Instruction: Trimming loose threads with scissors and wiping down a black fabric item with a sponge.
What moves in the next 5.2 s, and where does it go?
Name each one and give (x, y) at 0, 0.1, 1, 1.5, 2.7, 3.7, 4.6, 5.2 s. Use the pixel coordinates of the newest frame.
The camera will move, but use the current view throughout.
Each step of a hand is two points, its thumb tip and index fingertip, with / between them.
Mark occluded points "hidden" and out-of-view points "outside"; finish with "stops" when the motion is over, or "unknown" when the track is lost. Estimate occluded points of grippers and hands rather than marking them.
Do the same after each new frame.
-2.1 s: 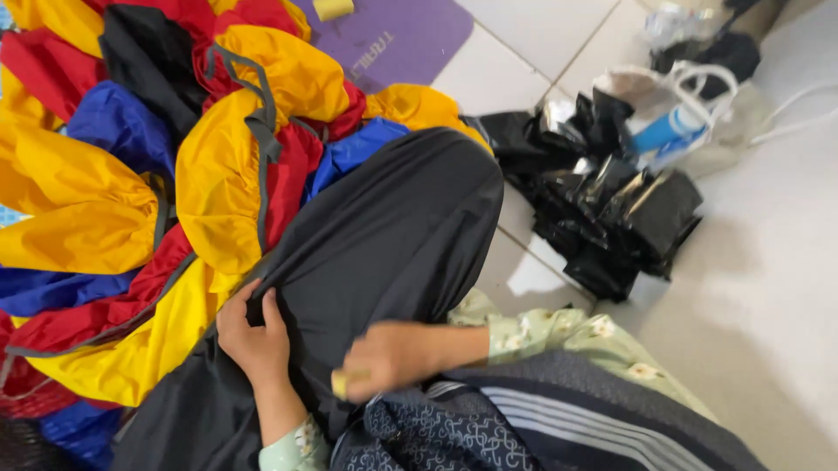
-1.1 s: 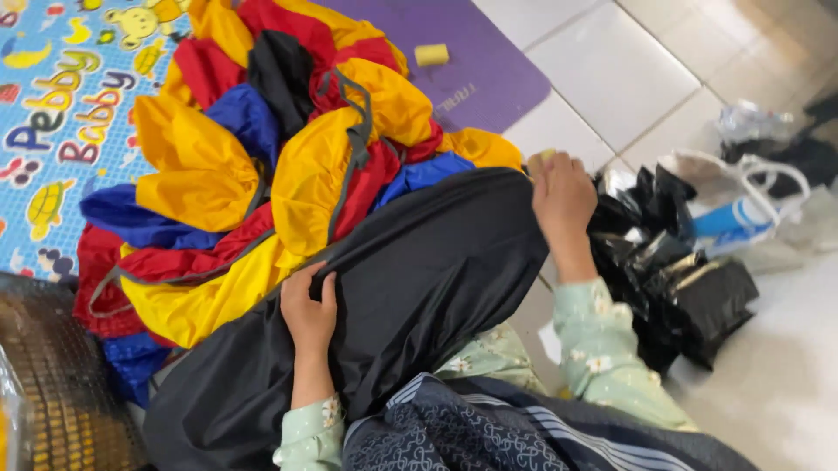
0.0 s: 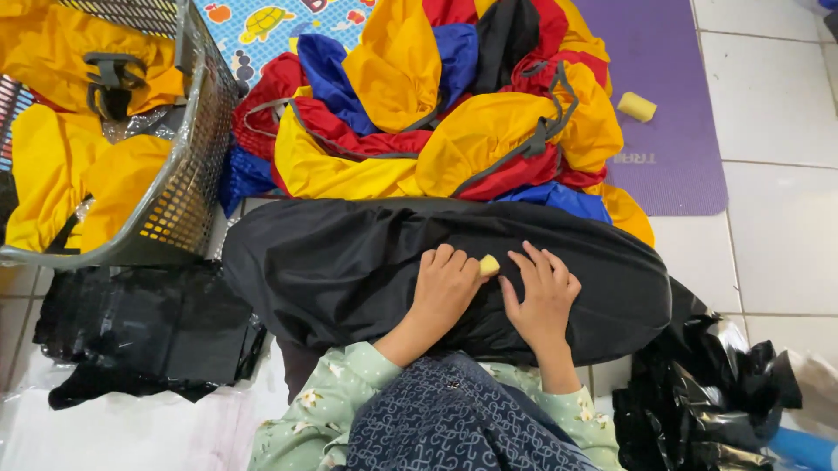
small yellow sponge: (487, 266) (480, 276) (448, 261) (417, 260) (179, 274) (400, 286) (481, 280) (199, 234)
left hand: (486, 280)/(468, 275) (479, 285)/(461, 283) (435, 266)/(430, 269) (426, 272)/(408, 237) (194, 269)/(153, 258) (407, 303)/(387, 280) (480, 291)/(475, 257) (215, 242)/(183, 228)
right hand: (507, 279)/(511, 261) (514, 273)/(517, 264) (557, 272)/(564, 280) (551, 272)/(558, 281) (548, 270)/(554, 279) (549, 269)/(556, 279) (546, 270)/(552, 279) (541, 268)/(548, 279)

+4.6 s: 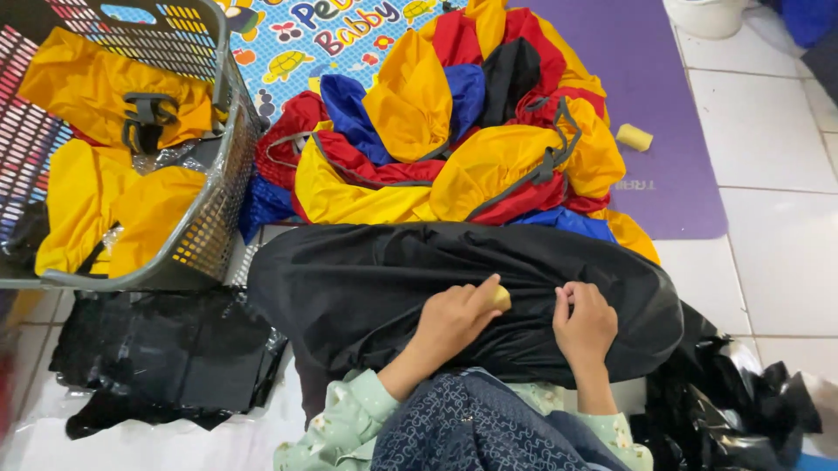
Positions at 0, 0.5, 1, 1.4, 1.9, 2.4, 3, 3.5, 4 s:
small yellow sponge: (499, 298) (229, 257) hidden hidden hidden (365, 258) (460, 275) (531, 288) (237, 269)
left hand: (498, 309)/(492, 276) (243, 265)/(215, 251) (531, 290)/(534, 273) (272, 233)/(263, 227) (467, 284)/(459, 270) (367, 269)/(351, 241) (282, 252)/(277, 248) (533, 298)/(523, 292) (244, 266)/(232, 263)

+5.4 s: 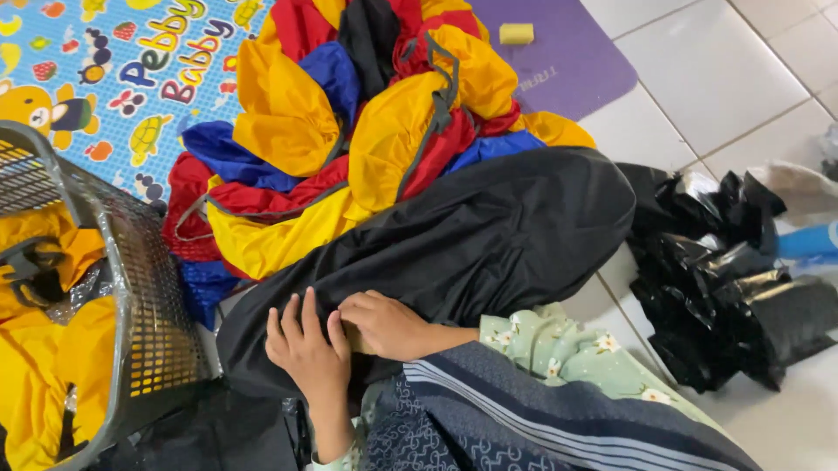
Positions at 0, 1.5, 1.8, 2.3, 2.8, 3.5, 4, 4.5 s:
black fabric cover: (432, 262) (430, 270) (421, 270) (420, 273) (420, 277) (474, 254) (474, 240) (532, 271)
small yellow sponge: (351, 335) (692, 168) (634, 200) (626, 230) (619, 260) (668, 254) (641, 201) hidden
right hand: (346, 337)/(341, 326) (655, 177)/(658, 172) (642, 206)/(637, 188) (619, 202)/(610, 199) (623, 223)/(618, 225) (667, 209)/(666, 220) (621, 189)/(621, 187) (822, 147)/(798, 153)

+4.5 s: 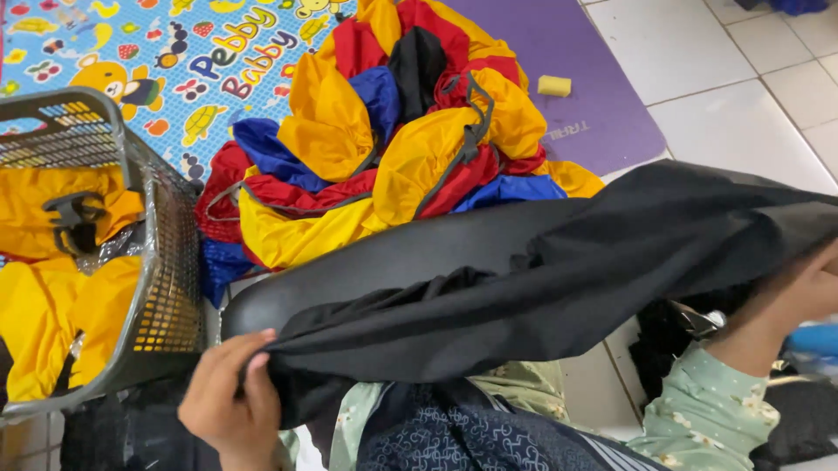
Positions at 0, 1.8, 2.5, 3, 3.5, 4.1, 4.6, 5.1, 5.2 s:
black fabric cover: (537, 288) (391, 258) (403, 268) (359, 286) (395, 277) (411, 279) (414, 285) (400, 288) (398, 276)
small yellow sponge: hidden hidden hidden hidden hidden (647, 276) (654, 265) (636, 296) (628, 294)
right hand: (837, 222)/(815, 227) (732, 184)/(752, 149) (653, 214)/(647, 224) (622, 240)/(608, 226) (624, 255)/(626, 228) (634, 285)/(627, 284) (655, 274)/(642, 265) (632, 280)/(637, 248) (625, 273)/(630, 249)

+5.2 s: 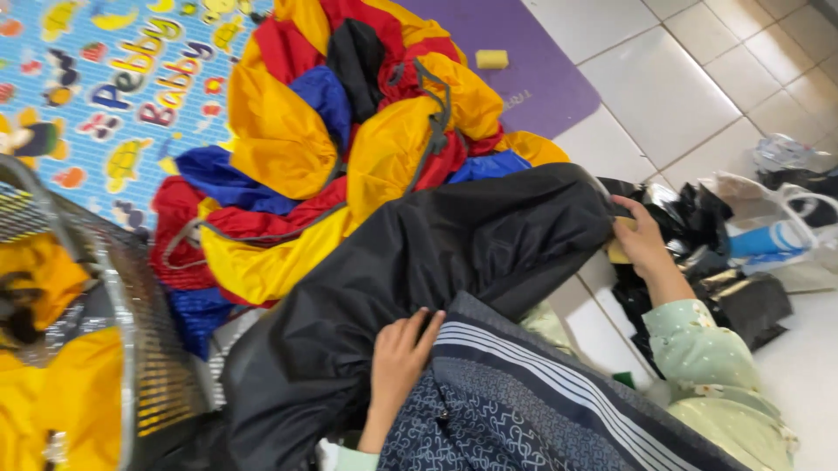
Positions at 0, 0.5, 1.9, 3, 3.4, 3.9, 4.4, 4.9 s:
black fabric cover: (409, 275) (428, 268) (450, 292) (454, 287) (455, 290) (450, 284) (455, 283) (443, 285)
small yellow sponge: (621, 241) (642, 260) (647, 261) (510, 271) (645, 201) (571, 186) (479, 213) (459, 275)
left hand: (429, 337)/(441, 314) (427, 338)/(433, 319) (473, 320)/(483, 304) (483, 313)/(490, 298) (477, 315)/(483, 303) (481, 315)/(486, 313) (479, 313)/(482, 314) (475, 290)/(470, 271)
right hand: (615, 223)/(613, 199) (625, 237)/(629, 219) (635, 247)/(637, 220) (529, 268)/(521, 248) (635, 207)/(648, 181) (570, 197)/(570, 181) (482, 225)/(488, 208) (466, 291)/(468, 275)

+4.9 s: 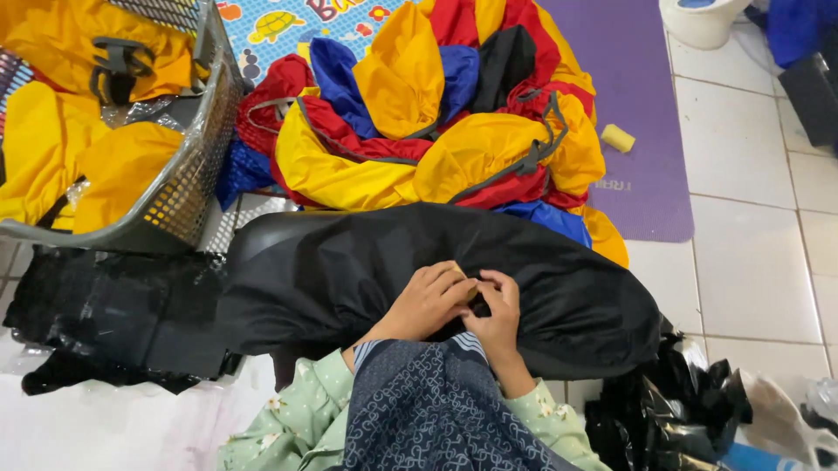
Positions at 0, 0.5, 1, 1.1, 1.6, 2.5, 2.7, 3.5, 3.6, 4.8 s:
black fabric cover: (445, 281) (451, 287) (442, 288) (449, 289) (457, 292) (457, 292) (460, 294) (456, 295) (456, 295) (450, 292)
small yellow sponge: (465, 283) (402, 191) (425, 253) (372, 218) (399, 269) (164, 293) (338, 299) (379, 323) (353, 310) (434, 292)
left hand: (469, 304)/(477, 284) (409, 204)/(395, 206) (416, 256)/(409, 262) (368, 226)/(363, 237) (392, 273)/(382, 283) (186, 273)/(176, 311) (348, 296)/(322, 317) (361, 323)/(345, 328) (349, 321)/(332, 324) (423, 294)/(414, 285)
right hand: (460, 301)/(472, 288) (441, 313)/(455, 303) (444, 312)/(457, 301) (444, 313)/(457, 303) (448, 308)/(461, 301) stops

